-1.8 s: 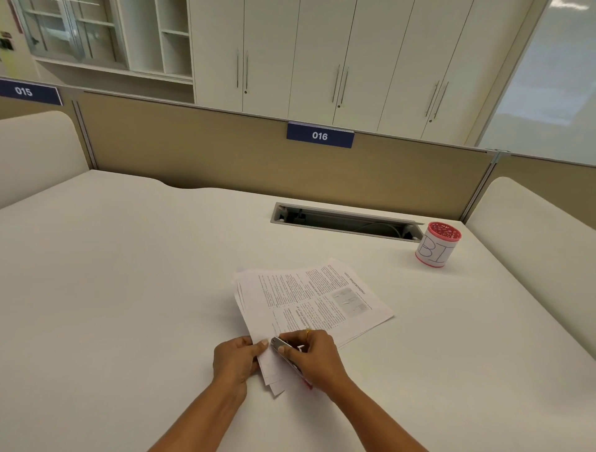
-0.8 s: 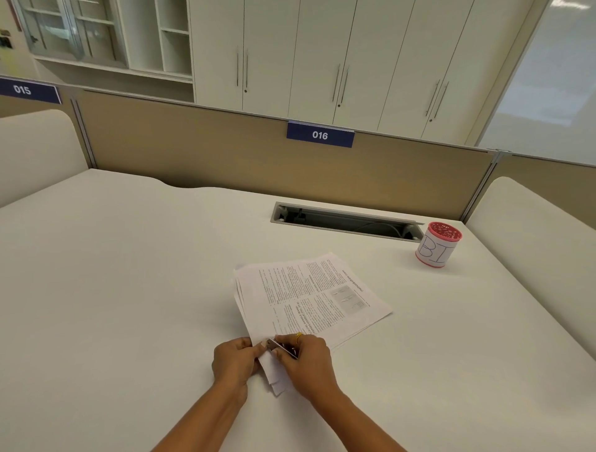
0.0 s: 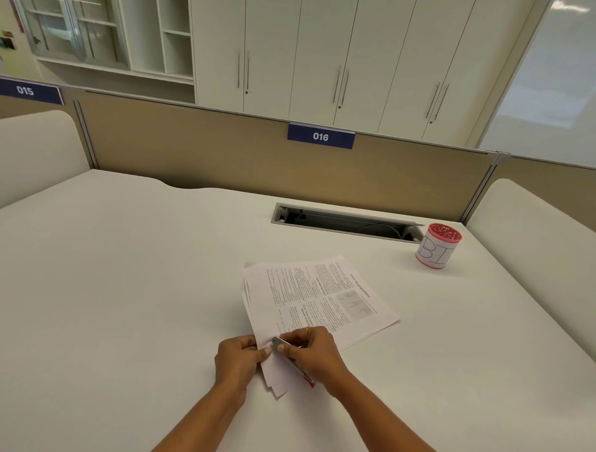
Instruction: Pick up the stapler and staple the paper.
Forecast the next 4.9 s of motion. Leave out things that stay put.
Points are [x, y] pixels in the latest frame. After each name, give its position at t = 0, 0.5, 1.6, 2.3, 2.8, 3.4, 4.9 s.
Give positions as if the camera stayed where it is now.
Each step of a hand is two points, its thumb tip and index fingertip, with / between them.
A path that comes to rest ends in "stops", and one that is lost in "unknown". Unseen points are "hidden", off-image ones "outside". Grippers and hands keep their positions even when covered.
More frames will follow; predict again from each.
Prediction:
pink and silver stapler: [293, 361] [298, 358] [304, 355] [301, 360] [296, 362] [285, 346] [289, 348]
stack of printed paper sheets: [311, 308] [318, 314] [321, 321] [322, 322] [321, 320] [322, 320] [316, 315]

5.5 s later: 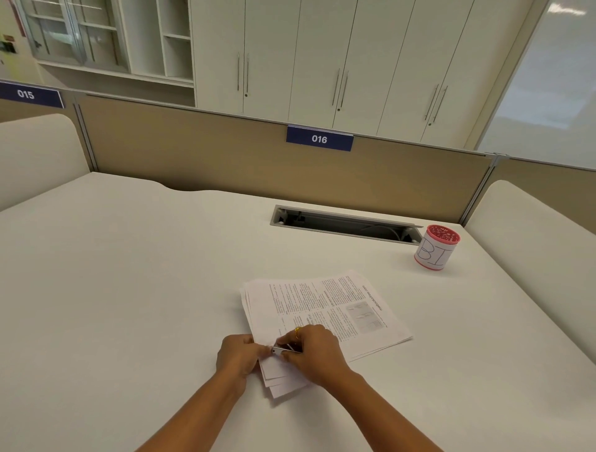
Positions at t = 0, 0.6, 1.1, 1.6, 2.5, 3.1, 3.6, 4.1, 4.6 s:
pink and silver stapler: [284, 350] [287, 352] [290, 355] [288, 351] [299, 364] [291, 352] [290, 352] [289, 351] [297, 366]
stack of printed paper sheets: [317, 320] [319, 319] [314, 316] [311, 314] [313, 314] [313, 316] [309, 315] stops
left hand: [271, 354]/[270, 346] [274, 353]/[270, 344] [266, 356]/[269, 347] [267, 356]/[270, 345] [271, 353]/[254, 337] stops
right hand: [278, 345]/[275, 334] [275, 350]/[278, 339] [278, 349]/[279, 339] [275, 347]/[278, 337] [279, 349]/[282, 342] [278, 349]/[277, 336] [277, 349]/[276, 337] [274, 348]/[275, 338] [277, 349]/[279, 346]

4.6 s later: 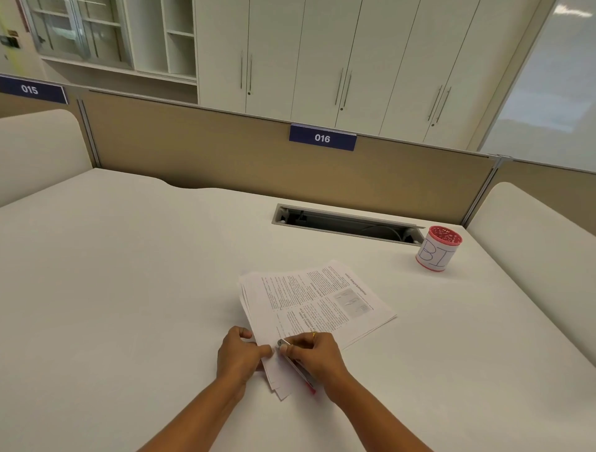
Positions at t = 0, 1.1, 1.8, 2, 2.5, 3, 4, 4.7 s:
pink and silver stapler: [297, 365] [288, 333] [282, 332] [283, 331] [293, 332] [292, 348] stops
stack of printed paper sheets: [310, 310] [314, 318] [313, 319] [315, 320] [321, 322] [319, 321] [310, 314] [314, 315]
right hand: [278, 348]/[280, 345] [279, 337]/[276, 330] [284, 381]/[286, 368] [283, 377]/[286, 367] [291, 334]/[277, 325] [287, 344]/[278, 331] [280, 344]/[276, 330] [278, 342]/[276, 331]

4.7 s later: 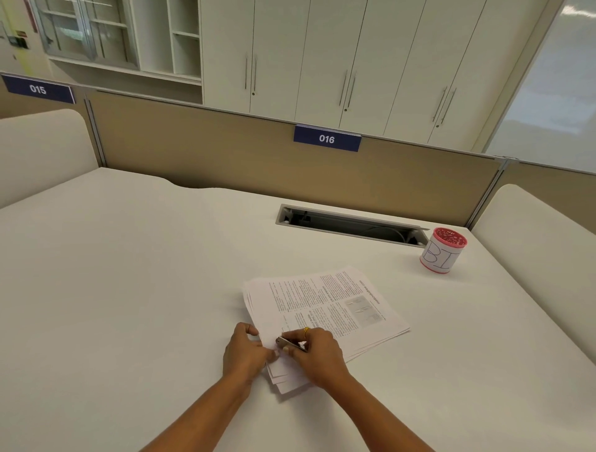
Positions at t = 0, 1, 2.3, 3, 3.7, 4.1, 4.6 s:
pink and silver stapler: [292, 345] [308, 356] [314, 353] [316, 357] [308, 346] [304, 338] [310, 330]
stack of printed paper sheets: [318, 316] [322, 318] [328, 325] [327, 325] [311, 312] [311, 310] [319, 305]
left hand: [278, 356]/[260, 337] [276, 362]/[260, 341] [279, 360]/[262, 338] [285, 347]/[261, 333] [268, 332]/[240, 326] [270, 332]/[250, 326] [292, 359]/[296, 308]
right hand: [282, 342]/[280, 331] [291, 346]/[286, 340] [298, 341]/[294, 338] [302, 344]/[297, 339] [288, 365]/[299, 335] [301, 345]/[310, 350] [309, 335]/[321, 340]

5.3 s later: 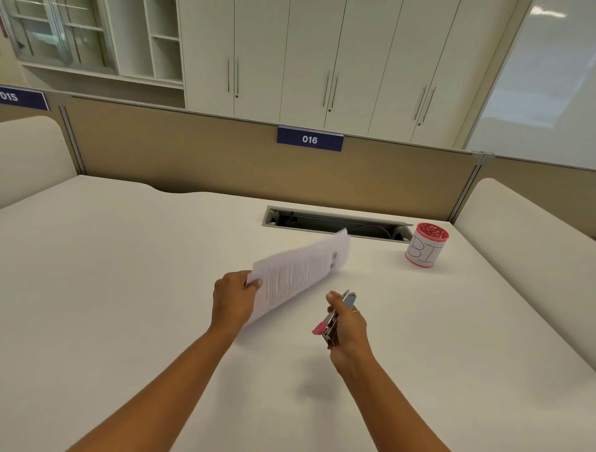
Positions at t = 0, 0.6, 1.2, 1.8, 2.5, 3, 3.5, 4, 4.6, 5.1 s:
pink and silver stapler: [333, 319] [288, 355] [348, 349] [302, 351] [286, 344] [287, 347] [287, 346] [293, 347] [286, 347] [284, 346]
stack of printed paper sheets: [292, 276] [272, 251] [299, 297] [315, 317] [302, 311] [304, 311] [298, 308] [297, 309] [294, 308] [292, 306]
left hand: [256, 276]/[255, 281] [263, 261]/[257, 253] [260, 291]/[258, 285] [271, 332]/[262, 325] [268, 333]/[261, 331] [275, 341]/[269, 337] [272, 339]/[267, 333] [274, 337]/[262, 334] [274, 341]/[264, 340] [278, 338]/[267, 337]
right hand: [323, 297]/[324, 299] [287, 312]/[263, 339] [352, 316]/[344, 328] [296, 337]/[294, 329] [281, 342]/[277, 328] [284, 343]/[281, 334] [282, 346]/[281, 330] [283, 344]/[282, 334] [280, 342]/[280, 333] [278, 342]/[273, 323]

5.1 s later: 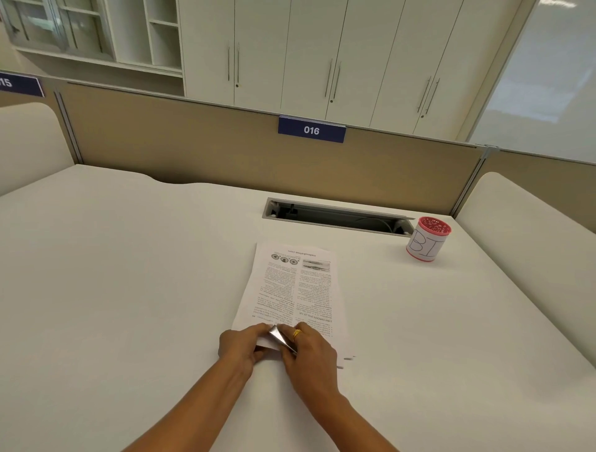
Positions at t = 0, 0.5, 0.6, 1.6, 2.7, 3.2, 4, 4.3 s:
pink and silver stapler: [284, 339] [285, 339] [286, 338] [285, 339] [297, 344] [290, 343] [297, 336] [332, 326]
right hand: [278, 335]/[273, 316] [280, 341]/[275, 320] [280, 335]/[279, 318] [278, 337]/[273, 320] [287, 336]/[287, 325] [280, 338]/[282, 326] [288, 333]/[290, 323] [325, 309]/[331, 312]

